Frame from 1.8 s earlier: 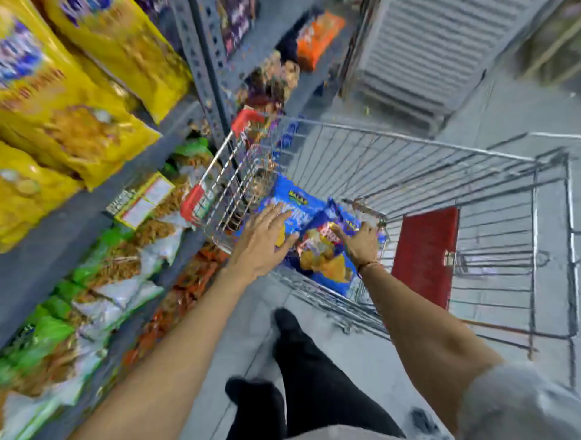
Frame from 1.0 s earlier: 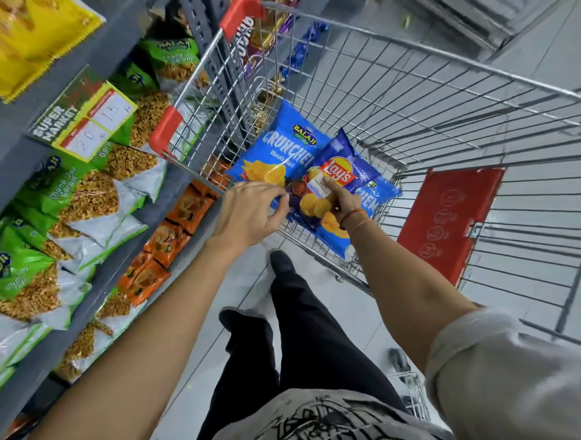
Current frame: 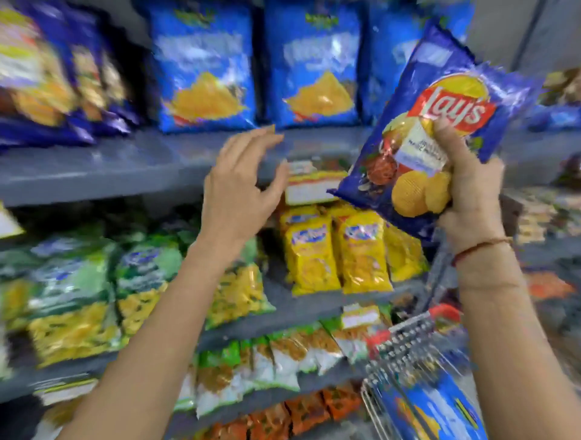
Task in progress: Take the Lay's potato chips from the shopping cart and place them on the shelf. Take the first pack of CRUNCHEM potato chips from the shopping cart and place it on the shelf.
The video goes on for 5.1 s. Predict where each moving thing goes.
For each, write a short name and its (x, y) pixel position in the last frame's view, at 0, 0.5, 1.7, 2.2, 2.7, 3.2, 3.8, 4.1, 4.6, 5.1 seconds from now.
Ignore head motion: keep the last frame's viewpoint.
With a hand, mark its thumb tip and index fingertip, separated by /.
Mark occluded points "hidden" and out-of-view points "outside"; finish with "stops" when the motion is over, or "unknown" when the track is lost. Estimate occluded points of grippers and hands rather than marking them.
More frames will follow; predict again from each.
dark blue Lay's chips bag: (434, 136) (133, 39) (33, 82) stops
blue Balaji Crunchem chips bag: (434, 410) (434, 410) (434, 410) (434, 410) (434, 410) (441, 422) (501, 365) (538, 282) (491, 81) (343, 56)
left hand: (280, 161)/(277, 140) (52, 163)/(29, 153) (177, 146)/(166, 136) (446, 309)/(439, 299) (440, 381)/(422, 370) (431, 393)/(405, 392) (484, 340)/(459, 342) (503, 262)/(479, 254) (461, 106)/(431, 78) (342, 71)/(313, 50)
right hand: (432, 125)/(442, 129) (97, 18)/(123, 16) (241, 111)/(252, 110) (470, 316)/(477, 318) (451, 430)/outside (449, 422)/outside (510, 371)/(518, 372) (550, 285)/(565, 279) (508, 79)/(526, 63) (357, 49)/(379, 42)

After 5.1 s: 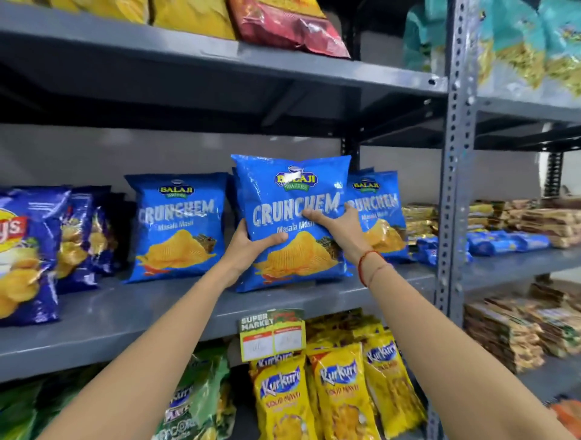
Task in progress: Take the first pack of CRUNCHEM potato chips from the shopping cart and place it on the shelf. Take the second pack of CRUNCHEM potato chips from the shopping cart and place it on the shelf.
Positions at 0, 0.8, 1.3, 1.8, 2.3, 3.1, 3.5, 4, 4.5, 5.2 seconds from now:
blue Balaji Crunchem chips bag: outside outside outside outside outside outside (481, 338) (240, 209) (176, 235) (176, 236)
left hand: (287, 236)/(267, 215) (318, 249)/(297, 226) outside outside outside outside (454, 398)/(421, 337) (214, 260)/(193, 224) (163, 258)/(143, 240) (57, 301)/(31, 270)
right hand: (302, 215)/(322, 206) (356, 247)/(366, 246) outside outside outside outside (502, 362)/(504, 358) (245, 211)/(279, 206) (182, 218)/(201, 222) (122, 211)/(151, 194)

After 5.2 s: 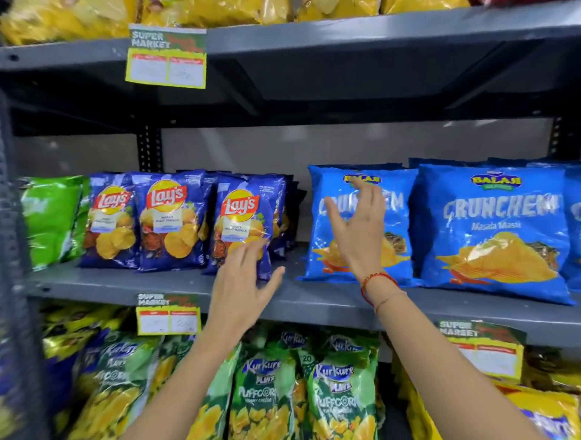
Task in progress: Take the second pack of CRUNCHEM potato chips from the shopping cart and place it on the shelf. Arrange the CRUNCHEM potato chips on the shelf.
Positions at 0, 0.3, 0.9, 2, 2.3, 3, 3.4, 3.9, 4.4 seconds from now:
dark blue Lay's chips bag: (243, 225) (242, 227) (232, 222) (228, 225) stops
blue Balaji Crunchem chips bag: (495, 231) (495, 231) (495, 231) (495, 231) (495, 231) (495, 231) (495, 231) (484, 227) (484, 222)
left hand: (282, 266)/(265, 239) (232, 282)/(202, 264) (228, 285)/(207, 292) (326, 203)/(319, 219) (343, 216)/(333, 217) (334, 205)/(303, 199) (454, 206)/(439, 182) (462, 203)/(421, 213) (465, 210)/(431, 213)
right hand: (329, 197)/(349, 183) (239, 246)/(262, 225) (227, 255)/(252, 237) (378, 206)/(403, 214) (367, 210)/(375, 209) (378, 207)/(421, 193) (516, 193)/(561, 182) (518, 208)/(532, 213) (510, 213)/(510, 214)

